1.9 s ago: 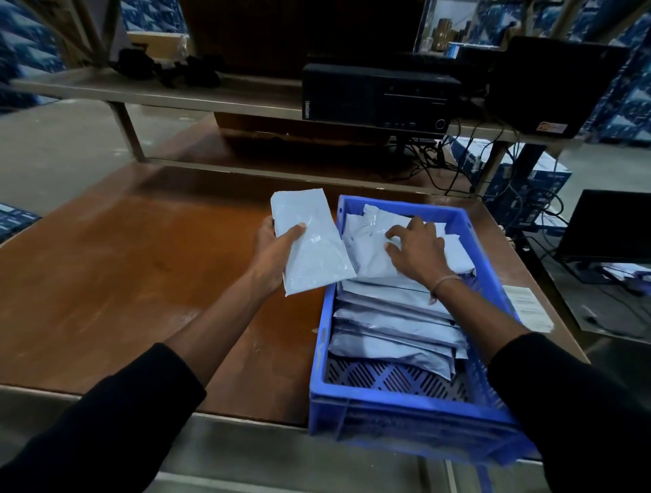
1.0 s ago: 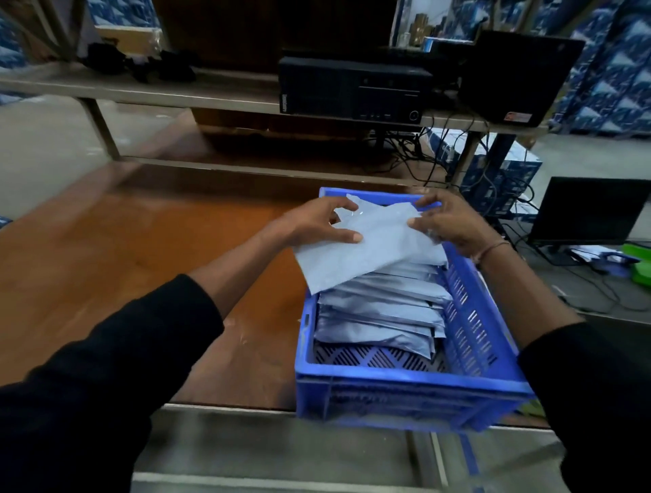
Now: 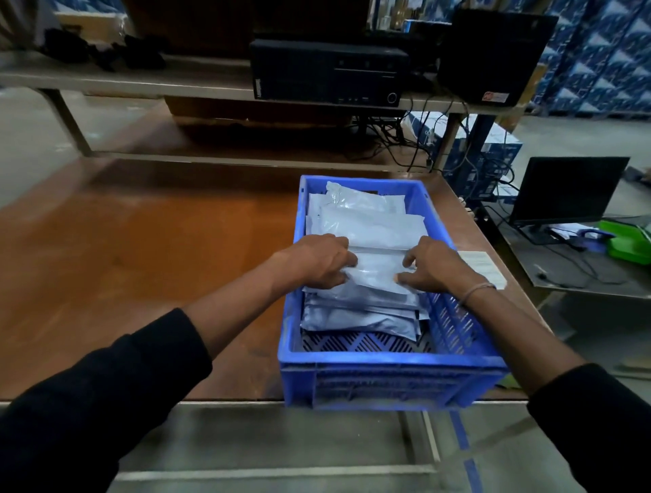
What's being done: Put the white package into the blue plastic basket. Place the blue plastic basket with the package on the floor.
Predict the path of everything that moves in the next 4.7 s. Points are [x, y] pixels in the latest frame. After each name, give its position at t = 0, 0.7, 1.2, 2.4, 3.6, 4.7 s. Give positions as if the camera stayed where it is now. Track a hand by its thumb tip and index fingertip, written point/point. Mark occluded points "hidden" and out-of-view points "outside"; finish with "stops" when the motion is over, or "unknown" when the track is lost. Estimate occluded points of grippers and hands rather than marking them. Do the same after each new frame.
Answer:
white plastic package: [368, 276] outside stops
blue plastic basket: [378, 290] [378, 290] [378, 290] [371, 301] outside outside
left hand: [347, 275]/[350, 261] [352, 297]/[363, 218] [354, 292]/[357, 215] [296, 221]/[307, 206] [628, 395]/[638, 367] outside
right hand: [395, 275]/[407, 265] [376, 243]/[387, 217] [373, 240]/[385, 216] [456, 246]/[460, 219] outside outside

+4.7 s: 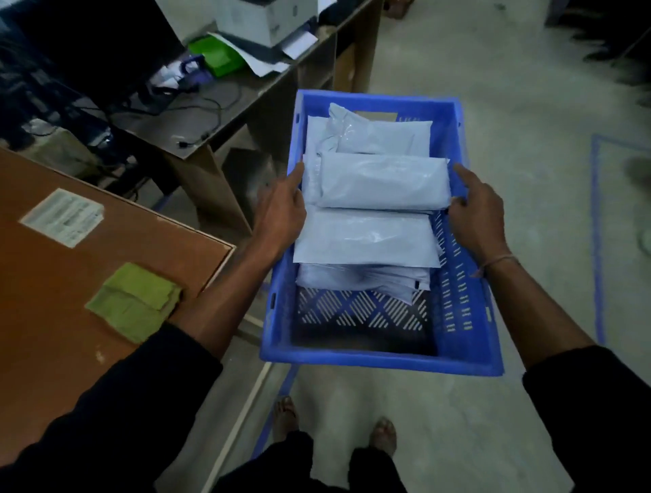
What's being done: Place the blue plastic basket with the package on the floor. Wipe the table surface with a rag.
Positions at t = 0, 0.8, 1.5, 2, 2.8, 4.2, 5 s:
blue plastic basket: [378, 236] [358, 325] [356, 328] [358, 327] [353, 322] stops
green rag: [134, 302] [134, 302] [134, 302] [134, 302] [134, 302] [112, 314] [125, 285]
left hand: [293, 193]/[296, 163] [325, 297]/[321, 283] [331, 309]/[327, 298] [337, 310]/[331, 296] [316, 338]/[307, 303] [32, 372]/[19, 361] [29, 371]/[15, 357]
right hand: [460, 204]/[458, 167] [402, 318]/[420, 302] [384, 327]/[400, 316] [384, 331]/[397, 316] [357, 312]/[359, 268] [97, 287]/[102, 288] [110, 314]/[109, 284]

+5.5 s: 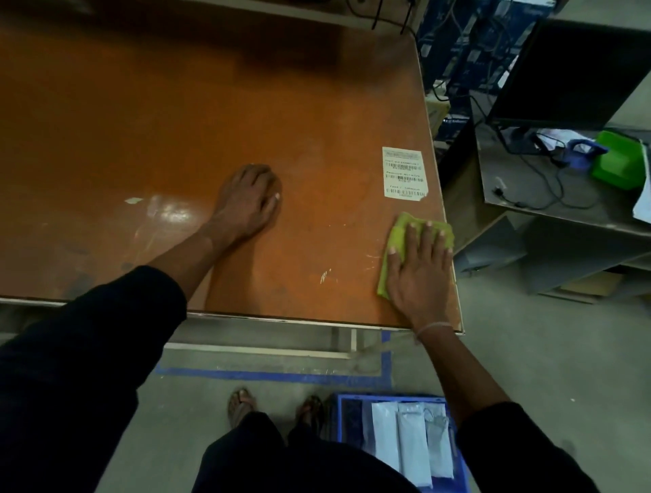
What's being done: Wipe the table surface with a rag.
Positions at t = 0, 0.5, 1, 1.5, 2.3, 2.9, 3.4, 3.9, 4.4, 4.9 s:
green rag: [414, 256] [382, 234] [372, 179] [365, 134] [319, 111] [320, 143] [304, 194] [220, 283] [259, 204] [262, 157]
left hand: [276, 194]/[267, 181] [265, 162]/[254, 152] [266, 160]/[256, 150] [267, 160]/[257, 149] [266, 160]/[256, 147] [256, 162]/[249, 150] [174, 178]/[166, 169] [172, 178]/[165, 168] [172, 177]/[167, 167] [164, 164]/[157, 151]
right hand: [395, 249]/[417, 226] [364, 232]/[372, 202] [353, 174]/[364, 154] [349, 127]/[358, 111] [304, 105]/[308, 91] [300, 139]/[307, 120] [280, 189]/[297, 168] [205, 294]/[206, 254] [237, 205]/[246, 179] [239, 156]/[249, 136]

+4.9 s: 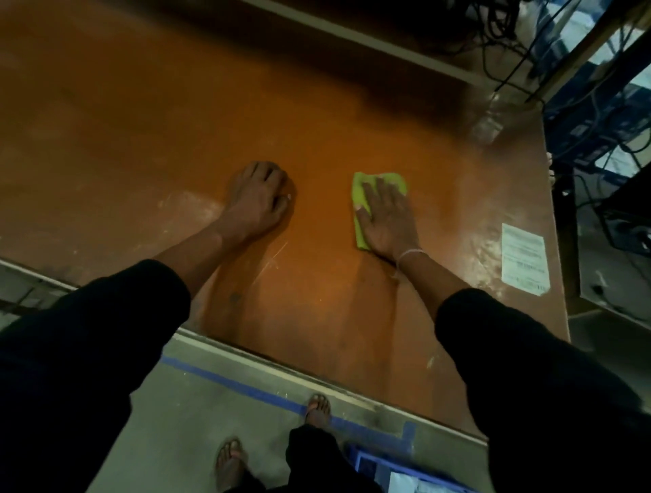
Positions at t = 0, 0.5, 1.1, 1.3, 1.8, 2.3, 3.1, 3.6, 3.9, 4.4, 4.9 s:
green rag: [379, 209] [398, 165] [349, 138] [374, 137] [342, 177] [332, 210] [253, 283] [245, 232] [272, 183] [289, 146] [329, 103]
left hand: [286, 197]/[280, 181] [277, 177]/[266, 167] [276, 174]/[265, 161] [275, 175]/[265, 161] [269, 178]/[262, 167] [202, 185]/[196, 173] [199, 186]/[194, 172] [175, 159]/[171, 148] [179, 144]/[173, 137] [187, 138]/[182, 127] [189, 138]/[183, 124]
right hand: [360, 205]/[370, 184] [380, 160]/[385, 143] [335, 135]/[338, 118] [356, 130]/[367, 116] [323, 177]/[328, 154] [307, 201]/[330, 182] [228, 279]/[250, 243] [229, 240]/[229, 206] [251, 179]/[264, 156] [272, 143]/[277, 123] [309, 95]/[326, 85]

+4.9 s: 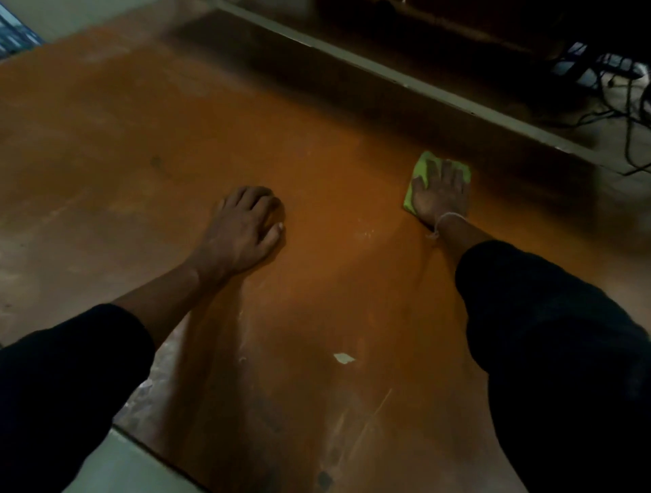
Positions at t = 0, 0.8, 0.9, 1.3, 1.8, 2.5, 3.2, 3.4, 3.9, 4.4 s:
green rag: [437, 186] [386, 230] [347, 254] [307, 323] [242, 383] [230, 319] [309, 218] [282, 202] [322, 156] [299, 136]
left hand: [280, 226]/[273, 204] [277, 226]/[270, 205] [278, 226]/[272, 206] [255, 227]/[251, 207] [195, 225]/[193, 208] [190, 218]/[193, 199] [185, 180]/[187, 168] [190, 179]/[192, 166] [195, 179]/[196, 161] [193, 178]/[194, 161]
right hand: [416, 176]/[434, 163] [359, 221]/[376, 199] [324, 252]/[335, 221] [280, 326]/[294, 282] [214, 379]/[243, 329] [207, 320]/[227, 277] [283, 208]/[306, 188] [259, 197]/[277, 174] [297, 144]/[320, 134] [275, 128]/[291, 114]

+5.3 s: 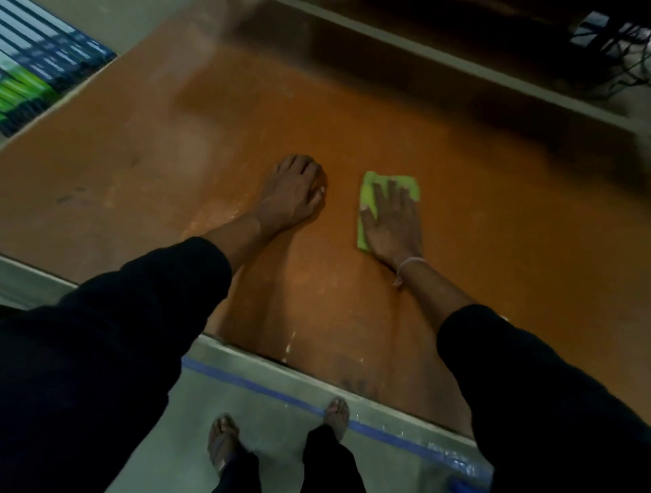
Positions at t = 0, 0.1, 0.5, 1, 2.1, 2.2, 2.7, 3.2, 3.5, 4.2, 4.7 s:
green rag: [389, 212] [379, 228] [352, 281] [293, 319] [313, 205] [314, 198] [337, 159] [322, 129] [319, 108] [315, 111] [295, 150]
left hand: [320, 189]/[314, 174] [305, 189]/[298, 174] [263, 189]/[255, 175] [260, 189]/[255, 176] [232, 163]/[228, 147] [233, 158]/[230, 142] [238, 145]/[234, 132] [240, 146]/[235, 132] [239, 148]/[235, 131] [240, 146]/[236, 130] [224, 143]/[223, 127]
right hand: [367, 206]/[381, 184] [355, 223]/[366, 196] [329, 275]/[348, 245] [266, 310]/[295, 278] [288, 198]/[307, 175] [294, 196]/[307, 170] [312, 150]/[331, 134] [303, 123]/[310, 106] [300, 102]/[308, 87] [292, 104]/[304, 89] [274, 144]/[288, 124]

